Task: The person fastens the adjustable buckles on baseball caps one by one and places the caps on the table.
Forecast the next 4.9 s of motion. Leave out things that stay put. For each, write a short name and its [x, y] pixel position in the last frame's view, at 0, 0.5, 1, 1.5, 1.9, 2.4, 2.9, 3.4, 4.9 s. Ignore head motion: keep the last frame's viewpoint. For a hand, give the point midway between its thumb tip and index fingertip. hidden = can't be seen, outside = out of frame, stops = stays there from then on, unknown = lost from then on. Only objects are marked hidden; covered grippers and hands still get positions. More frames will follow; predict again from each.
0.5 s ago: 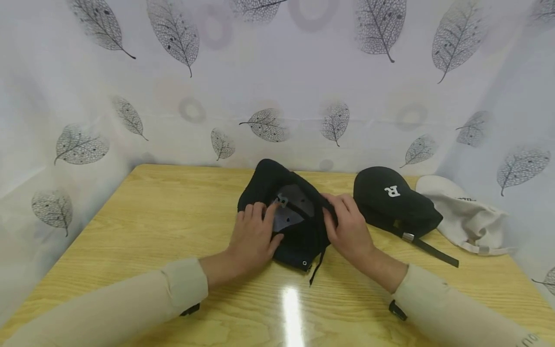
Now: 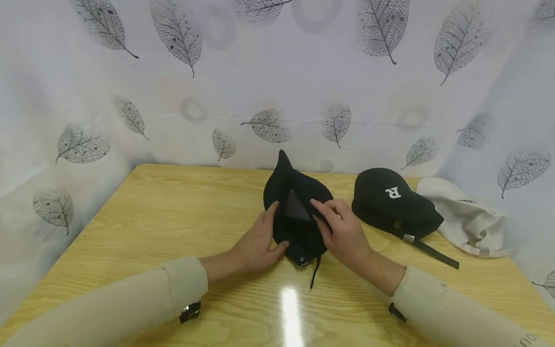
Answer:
black baseball cap with gray lining: [297, 207] [292, 200] [274, 206] [283, 211] [283, 210] [292, 209] [295, 202] [300, 207] [301, 210]
left hand: [283, 222] [294, 218] [287, 226] [287, 228] [280, 224] [282, 215] [269, 220] [279, 249] [295, 269]
right hand: [313, 210] [306, 217] [304, 227] [302, 222] [309, 232] [318, 221] [310, 218] [316, 233] [316, 264]

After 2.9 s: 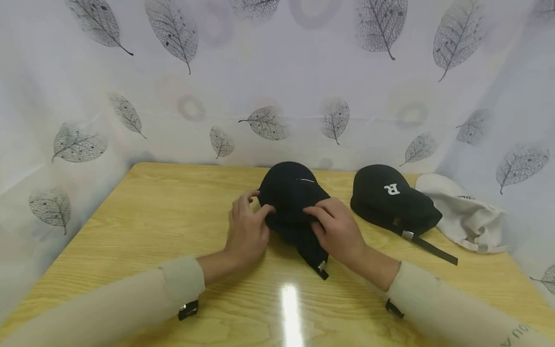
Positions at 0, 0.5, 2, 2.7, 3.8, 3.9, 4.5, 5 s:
black baseball cap with gray lining: [293, 200] [299, 205] [299, 207] [298, 208] [298, 214] [299, 213] [297, 211] [293, 203]
left hand: [267, 218] [278, 247] [294, 267] [294, 268] [298, 290] [297, 291] [308, 280] [299, 251]
right hand: [308, 216] [315, 231] [315, 261] [316, 263] [315, 266] [315, 265] [310, 257] [307, 241]

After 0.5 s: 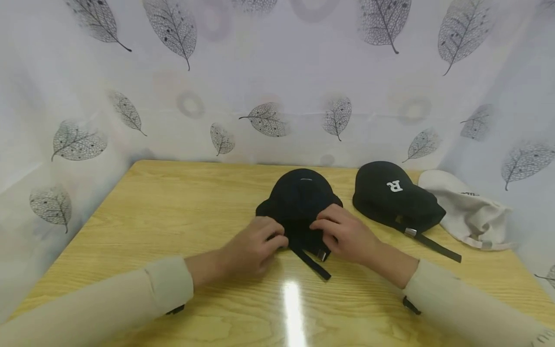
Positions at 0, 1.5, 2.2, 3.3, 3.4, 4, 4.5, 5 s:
left hand: [279, 245] [295, 266] [296, 266] [299, 288] [299, 289] [309, 279] [301, 249] [295, 239]
right hand: [316, 230] [316, 260] [318, 261] [317, 264] [316, 264] [312, 255] [308, 239] [310, 231]

